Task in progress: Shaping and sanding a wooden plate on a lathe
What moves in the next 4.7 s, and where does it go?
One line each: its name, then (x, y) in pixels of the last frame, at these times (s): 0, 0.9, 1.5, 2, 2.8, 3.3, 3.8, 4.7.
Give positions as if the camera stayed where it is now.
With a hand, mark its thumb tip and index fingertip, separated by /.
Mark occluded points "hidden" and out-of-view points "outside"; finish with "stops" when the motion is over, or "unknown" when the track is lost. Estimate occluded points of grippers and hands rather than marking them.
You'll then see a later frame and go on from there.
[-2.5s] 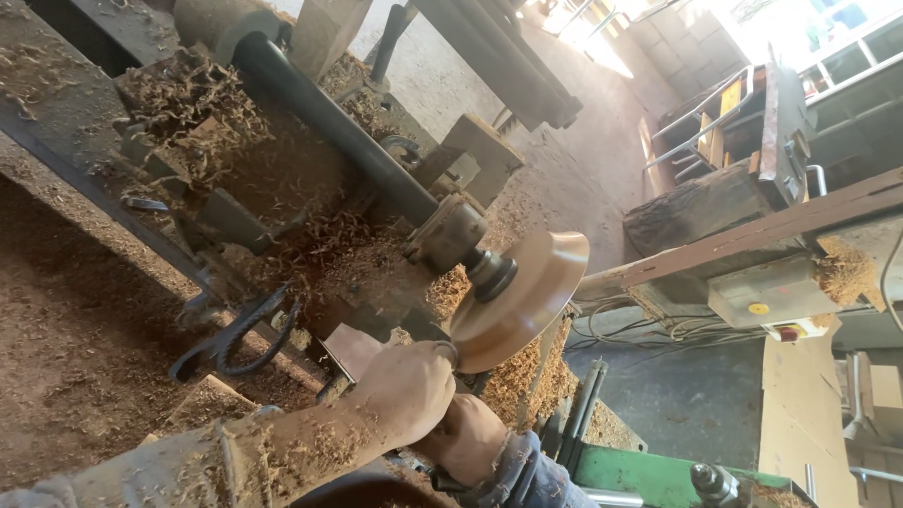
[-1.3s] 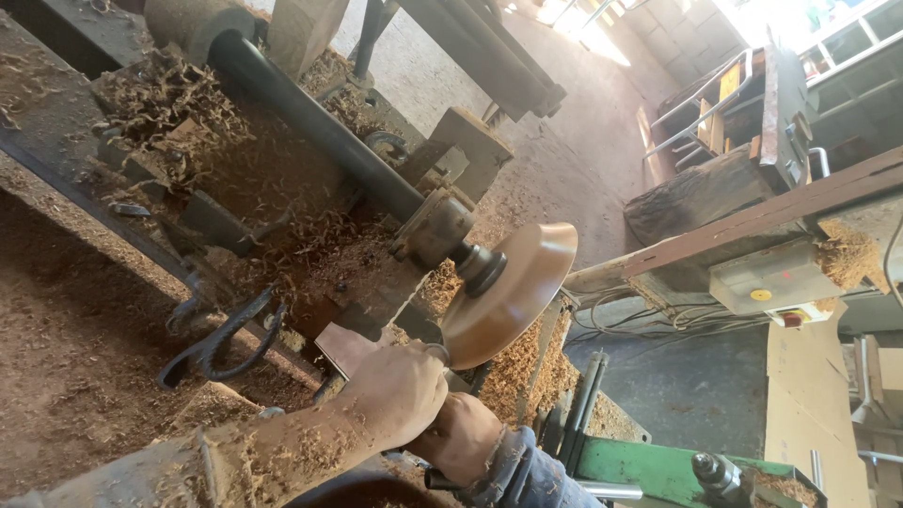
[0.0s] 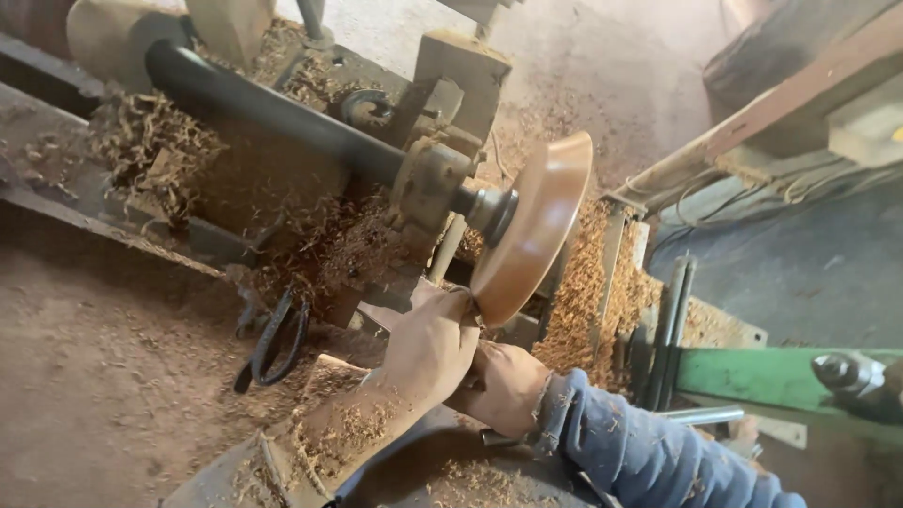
left hand: (472, 313)/(471, 316) (480, 319)/(478, 323) (482, 326)/(477, 338) (477, 323)/(472, 331) (481, 325)/(470, 329) (478, 324)/(469, 332) (477, 328)/(469, 328) (481, 329)/(471, 342)
right hand: (443, 398)/(439, 365) (445, 393)/(461, 370) (456, 395)/(484, 392) (452, 394)/(464, 382) (461, 391)/(458, 360) (454, 393)/(455, 369) (453, 396)/(459, 371) (453, 401)/(461, 388)

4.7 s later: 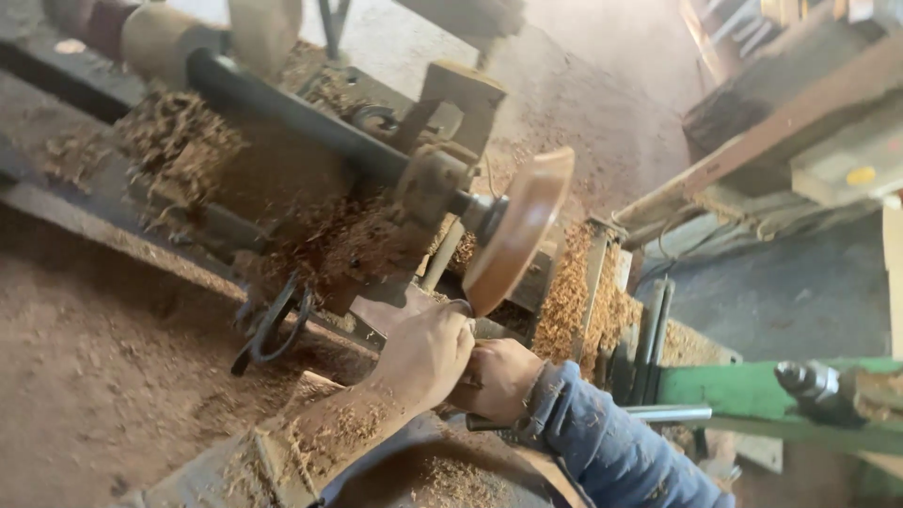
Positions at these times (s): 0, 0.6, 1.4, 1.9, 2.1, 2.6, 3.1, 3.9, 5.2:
folded piece of worn sandpaper: (461, 309) (472, 344) (476, 368) (504, 342) (480, 332) (482, 359) (505, 337) (507, 316) (514, 309)
left hand: (469, 325)/(460, 337) (465, 359)/(490, 338) (459, 382)/(466, 363) (482, 381)/(482, 377) (477, 380)/(480, 364) (460, 411)/(471, 406) (456, 411)/(458, 401) (450, 415)/(460, 403) (429, 421)/(445, 403)
right hand: (441, 391)/(448, 383) (473, 368)/(461, 360) (500, 390)/(501, 363) (519, 305)/(510, 307) (500, 302)/(496, 308) (493, 320)/(489, 330) (505, 311)/(495, 321) (498, 322)/(504, 311) (513, 289)/(523, 278)

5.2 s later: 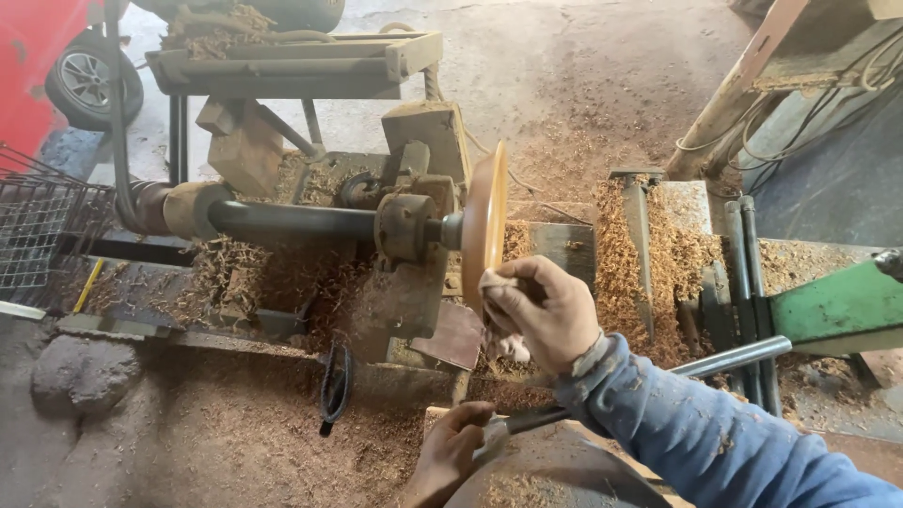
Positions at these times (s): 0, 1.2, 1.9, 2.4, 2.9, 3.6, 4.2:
folded piece of worn sandpaper: (499, 310) (507, 313) (513, 281) (504, 230) (507, 229) (506, 233) (511, 224)
left hand: (483, 433)/(500, 411) (483, 436)/(500, 409) (481, 435)/(500, 411) (469, 436)/(482, 420) (464, 438)/(481, 419) (461, 445)/(480, 425) (459, 452)/(477, 432)
right hand: (490, 293)/(498, 278) (482, 267)/(492, 268) (488, 222)/(500, 226) (503, 174)/(508, 179) (505, 177)/(512, 186) (506, 181)/(509, 188) (513, 167)/(509, 173)

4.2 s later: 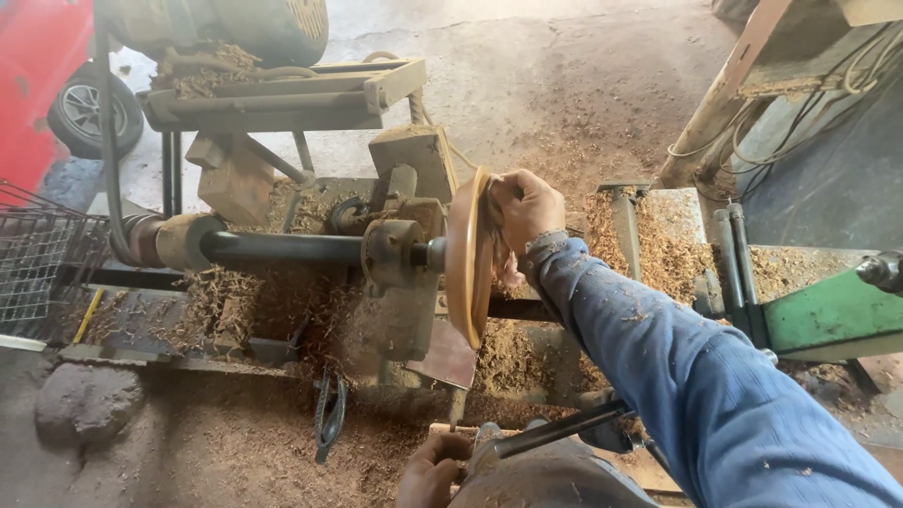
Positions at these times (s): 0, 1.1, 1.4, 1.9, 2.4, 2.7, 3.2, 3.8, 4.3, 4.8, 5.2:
folded piece of worn sandpaper: (498, 243) (501, 216) (501, 220) (500, 229) (497, 239) (495, 252) (496, 266) (496, 276) (487, 234) (485, 229) (484, 225)
left hand: (456, 473)/(473, 452) (451, 472)/(468, 448) (447, 470)/(465, 449) (450, 467)/(467, 450) (451, 468)/(469, 448) (451, 474)/(468, 452) (453, 481)/(473, 454) (459, 477)/(471, 457) (462, 481)/(475, 451) (456, 439)/(475, 433) (461, 440)/(480, 436)
right hand: (497, 186)/(494, 193) (491, 170)/(488, 170) (495, 179)/(495, 181) (495, 188)/(499, 193) (491, 197)/(503, 205) (486, 205)/(501, 213) (485, 213)/(499, 217) (487, 215)/(485, 221) (485, 212)/(481, 218) (484, 215)/(482, 209) (485, 215)/(481, 209)

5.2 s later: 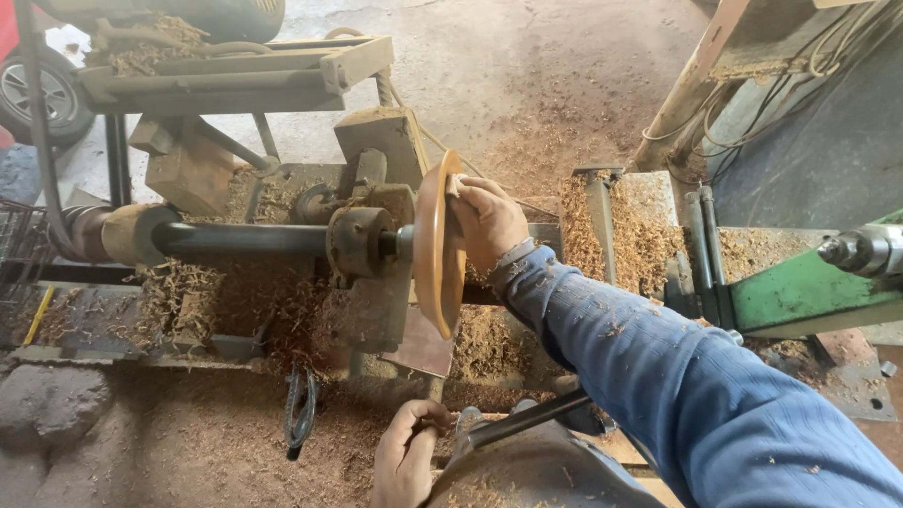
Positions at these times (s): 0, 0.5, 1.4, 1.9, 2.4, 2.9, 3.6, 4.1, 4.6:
folded piece of worn sandpaper: (454, 212) (455, 214) (456, 218) (454, 220) (454, 223) (454, 227) (455, 230) (459, 241) (459, 243)
left hand: (433, 432)/(452, 427) (431, 437)/(453, 432) (466, 438)/(471, 412) (474, 441)/(476, 425) (476, 443)/(480, 428) stops
right hand: (455, 202)/(451, 195) (455, 202)/(451, 193) (455, 210)/(455, 200) (454, 211)/(452, 203) (454, 214)/(451, 212) (455, 217)/(451, 215) (455, 221)/(454, 218) (455, 222)/(454, 224) (454, 224)/(456, 228)

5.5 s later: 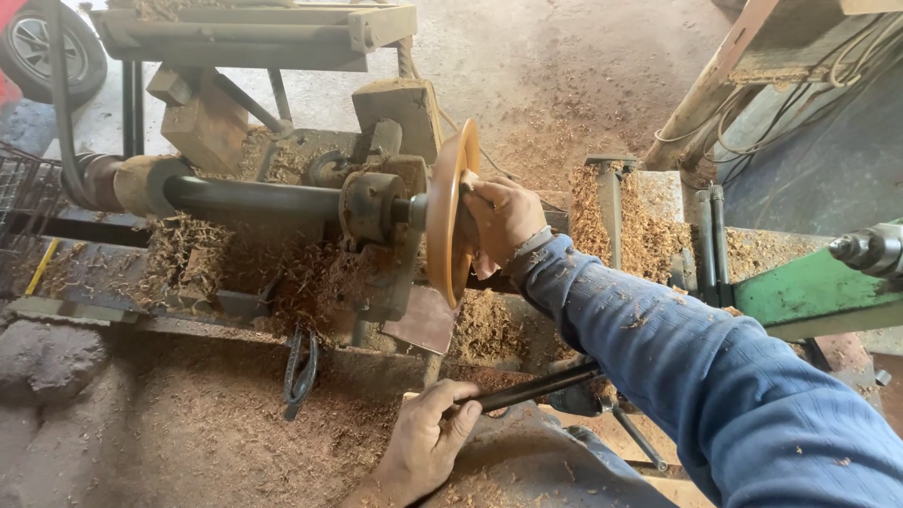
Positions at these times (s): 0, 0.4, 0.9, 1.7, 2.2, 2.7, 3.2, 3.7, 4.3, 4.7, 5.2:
folded piece of worn sandpaper: (470, 222) (470, 223) (470, 229) (471, 230) (470, 233) (470, 234) (469, 239) (470, 241) (469, 247) stops
right hand: (469, 196)/(470, 203) (468, 196)/(473, 210) (468, 199)/(469, 205) (468, 203)/(470, 212) (468, 205)/(472, 219) (468, 207)/(474, 224) (469, 209)/(474, 227) (468, 210)/(479, 233) (469, 215)/(480, 236) stops

